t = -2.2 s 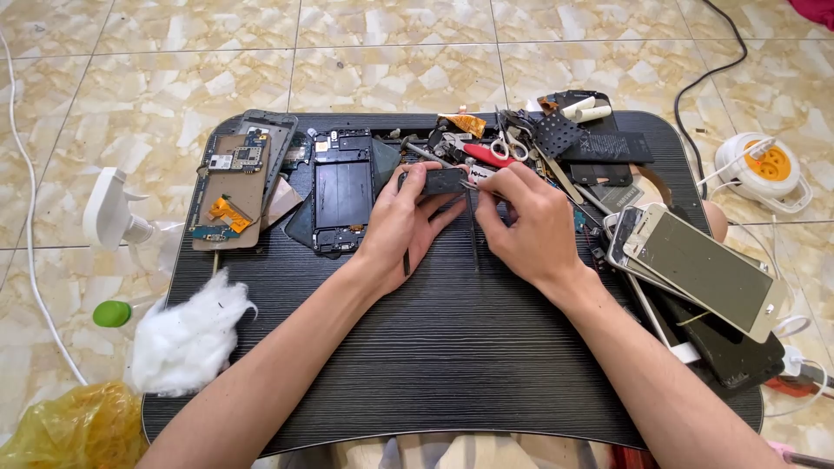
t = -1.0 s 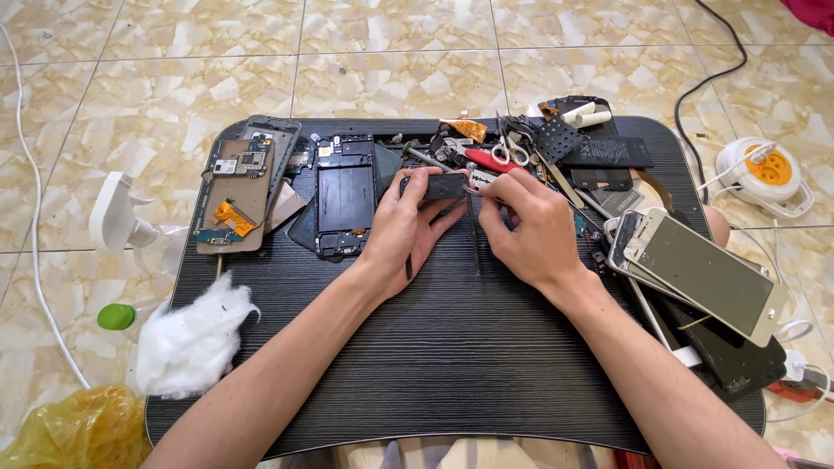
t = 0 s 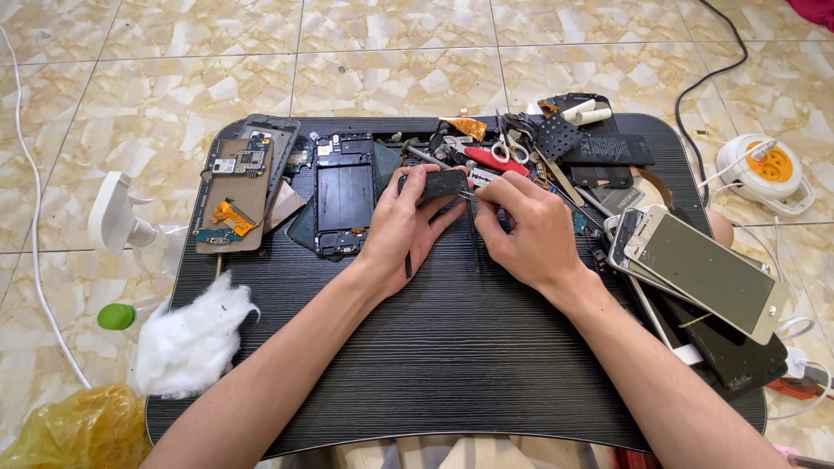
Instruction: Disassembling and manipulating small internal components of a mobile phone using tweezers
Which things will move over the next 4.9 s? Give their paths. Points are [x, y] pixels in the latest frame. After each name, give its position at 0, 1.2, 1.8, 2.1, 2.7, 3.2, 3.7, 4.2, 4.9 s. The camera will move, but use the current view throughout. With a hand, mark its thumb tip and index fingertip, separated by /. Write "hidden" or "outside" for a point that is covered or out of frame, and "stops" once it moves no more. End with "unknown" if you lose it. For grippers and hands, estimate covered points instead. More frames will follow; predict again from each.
curved-tip metal tweezers: [474, 197] [472, 195] [474, 187] [472, 190] [466, 190] [468, 189] [469, 193] [477, 180] [473, 181]
right hand: [484, 201]/[476, 202] [482, 202]/[475, 202] [484, 191]/[475, 190] [480, 194]/[471, 195] [483, 190]/[470, 192] [482, 192]/[470, 195] [478, 197]/[472, 198] [488, 185]/[478, 183] [482, 185]/[475, 186]

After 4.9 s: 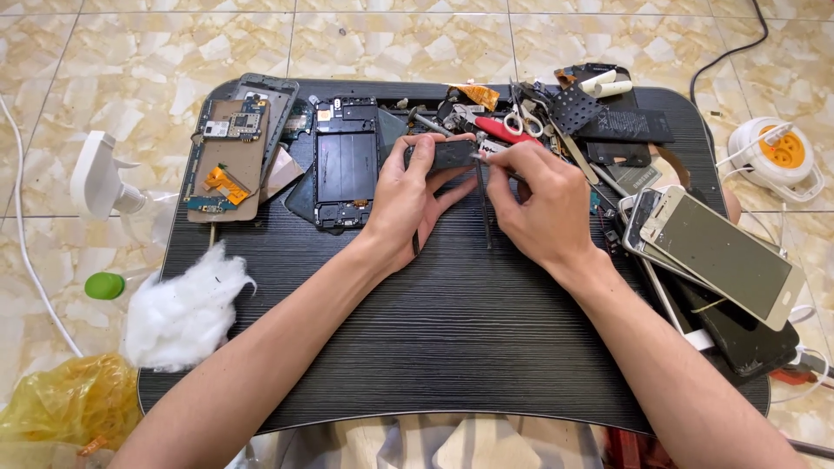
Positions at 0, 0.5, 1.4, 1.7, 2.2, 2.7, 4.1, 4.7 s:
curved-tip metal tweezers: [486, 159] [483, 166] [486, 161] [491, 155] [485, 158] [484, 156] [470, 155] [469, 154]
left hand: [425, 136]/[438, 141] [424, 137]/[437, 143] [425, 133]/[437, 139] [426, 135]/[437, 140] [433, 137]/[440, 137] [424, 133]/[454, 134] [444, 164]/[452, 134] [442, 165]/[446, 134]
right hand: [495, 163]/[488, 164] [494, 169]/[483, 169] [497, 164]/[485, 163] [501, 157]/[489, 158] [496, 163]/[484, 162] [493, 159]/[484, 151] [492, 163]/[472, 154] [489, 161]/[471, 153]

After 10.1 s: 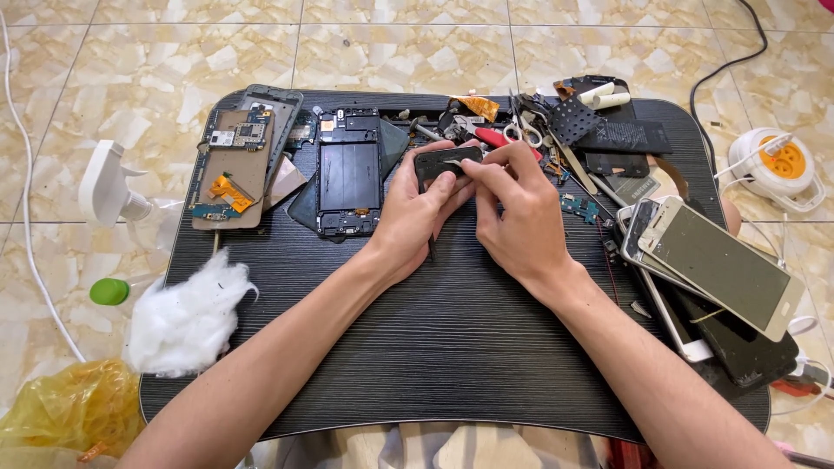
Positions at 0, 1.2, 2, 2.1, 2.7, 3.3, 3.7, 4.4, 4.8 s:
curved-tip metal tweezers: [461, 164] [468, 161] [468, 159] [471, 160] [467, 170] [479, 155] [469, 164] [457, 174] [458, 171]
left hand: [448, 174]/[450, 144] [446, 171]/[448, 141] [449, 171]/[453, 139] [449, 168]/[451, 138] [434, 153]/[435, 158] [439, 169]/[455, 145] [440, 170]/[451, 143] [455, 189]/[450, 135] [452, 191]/[452, 140]
right hand: [483, 173]/[461, 165] [488, 170]/[469, 161] [487, 169]/[469, 160] [489, 170]/[473, 159] [481, 177]/[468, 168] [496, 168]/[479, 150] [490, 171]/[472, 158] [479, 181]/[458, 175] [479, 182]/[457, 173]

